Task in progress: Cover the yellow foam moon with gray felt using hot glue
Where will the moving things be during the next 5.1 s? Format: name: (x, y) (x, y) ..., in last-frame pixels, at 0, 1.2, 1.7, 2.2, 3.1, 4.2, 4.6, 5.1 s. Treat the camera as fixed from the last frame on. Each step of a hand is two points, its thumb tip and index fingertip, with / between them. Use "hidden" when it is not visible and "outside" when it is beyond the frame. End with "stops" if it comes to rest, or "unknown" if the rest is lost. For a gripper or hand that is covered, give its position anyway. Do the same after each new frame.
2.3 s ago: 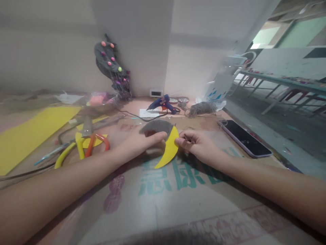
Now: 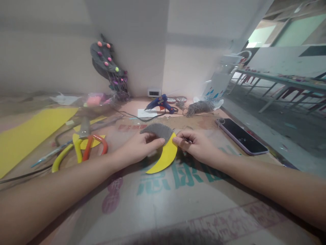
yellow foam moon partly covered in gray: (169, 142) (170, 142) (164, 146) (163, 148) (162, 148) (164, 143) (172, 135) (168, 135)
small thread snips: (187, 140) (188, 136) (178, 138) (169, 148) (170, 148) (177, 167) (198, 127) (195, 119)
left hand: (166, 140)/(164, 145) (164, 137)/(161, 147) (162, 136)/(158, 146) (160, 138)/(155, 149) (160, 139)/(158, 147) (162, 131)/(154, 144) (163, 130)/(161, 129) (161, 129)/(159, 133)
right hand: (173, 139)/(177, 148) (173, 137)/(182, 147) (180, 143)/(176, 135) (174, 148)/(169, 144) (172, 151)/(169, 146) (178, 155)/(172, 151) (183, 129)/(185, 137) (190, 124)/(191, 118)

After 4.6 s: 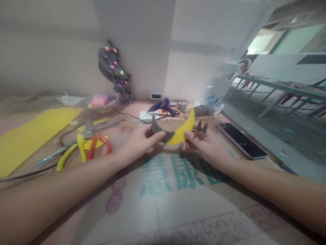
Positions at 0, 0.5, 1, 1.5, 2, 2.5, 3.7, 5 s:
small thread snips: (201, 131) (197, 122) (187, 135) (181, 135) (185, 130) (181, 136) (180, 136) (187, 130)
left hand: (166, 133)/(164, 131) (165, 132)/(161, 136) (167, 137)/(162, 138) (166, 139)/(161, 148) (167, 138)/(160, 146) (166, 140)/(166, 140) (168, 143)/(167, 142) (168, 141)/(162, 146)
right hand: (185, 132)/(187, 140) (193, 127)/(193, 122) (187, 140)/(180, 130) (185, 140)/(180, 133) (187, 135)/(183, 129) (184, 139)/(180, 133) (185, 139)/(181, 135) (187, 136)/(186, 129)

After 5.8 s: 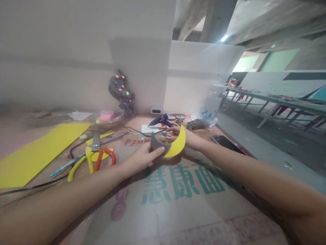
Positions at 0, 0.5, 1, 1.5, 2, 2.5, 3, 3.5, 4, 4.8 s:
yellow foam moon partly covered in gray: (170, 149) (167, 149) (170, 148) (166, 145) (169, 155) (170, 153) (163, 143) stops
blue hot glue gun: (161, 120) (161, 120) (161, 121) (181, 112) (178, 114) (161, 118) (195, 128) (188, 152) stops
left hand: (167, 149)/(162, 156) (162, 146)/(162, 151) (164, 148)/(164, 147) (160, 141)/(157, 148) (165, 149)/(163, 150) (164, 148)/(163, 150) (156, 138)/(153, 145) (156, 140)/(154, 145) stops
right hand: (168, 139)/(166, 133) (169, 130)/(174, 129) (159, 127)/(161, 126) (176, 118)/(176, 120) (173, 120)/(172, 121) (158, 122)/(161, 126) (190, 132)/(188, 136) (182, 158)/(186, 161) (181, 157)/(184, 158) (178, 156)/(179, 152)

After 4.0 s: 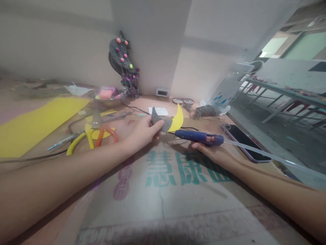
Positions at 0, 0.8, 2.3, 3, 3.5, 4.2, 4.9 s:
blue hot glue gun: (201, 137) (200, 138) hidden hidden hidden (206, 130) (209, 130)
right hand: (190, 143)/(192, 144) (188, 141)/(188, 138) unknown

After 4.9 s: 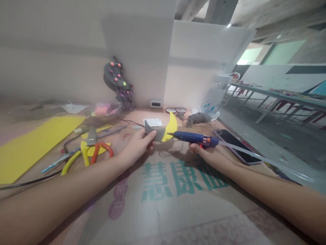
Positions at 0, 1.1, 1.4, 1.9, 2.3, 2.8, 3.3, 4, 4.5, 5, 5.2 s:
yellow foam moon partly covered in gray: (164, 134) (163, 135) (164, 137) (168, 141) (167, 140) (164, 135) (168, 142) (170, 145) (172, 150) (168, 153) (167, 154)
blue hot glue gun: (197, 139) (192, 144) (194, 139) (180, 110) (164, 114) stops
left hand: (158, 132)/(155, 137) (159, 133)/(154, 138) (159, 134)/(154, 140) (162, 138)/(156, 144) (161, 135)/(157, 140) (158, 134)/(151, 121) (169, 154)/(165, 142) (168, 153)/(162, 146) (170, 159)/(164, 149) unknown
right hand: (190, 144)/(195, 151) (183, 149)/(184, 147) (187, 143)/(189, 143) (179, 115)/(179, 117) (162, 119)/(164, 119) (176, 146)/(173, 148) (176, 150)/(175, 152) (182, 139)/(181, 142) (180, 143)/(175, 141) (179, 147)/(175, 148) (180, 146)/(177, 147)

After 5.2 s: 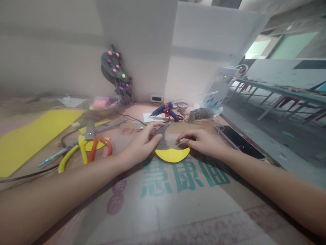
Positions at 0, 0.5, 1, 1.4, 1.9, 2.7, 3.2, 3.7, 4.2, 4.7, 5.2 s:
yellow foam moon partly covered in gray: (168, 150) (168, 148) (169, 153) (168, 152) (168, 137) (175, 142) (176, 144) (177, 145) (178, 146) (177, 141) (177, 142)
left hand: (163, 136)/(164, 126) (162, 133)/(164, 124) (163, 136)/(166, 126) (163, 137)/(166, 126) (158, 127)/(156, 117) (165, 135)/(163, 122) (166, 141)/(164, 132) (167, 144)/(167, 135) (167, 145)/(168, 135) (166, 138)/(162, 136) (167, 139)/(165, 137)
right hand: (181, 142)/(178, 143) (190, 124)/(184, 127) (174, 149)/(174, 150) (174, 147)/(175, 148) (180, 135)/(184, 144) (182, 133)/(184, 143) (179, 138)/(182, 143) (178, 138)/(182, 144) (177, 139)/(181, 144) (175, 144)/(178, 147) (176, 141)/(182, 147)

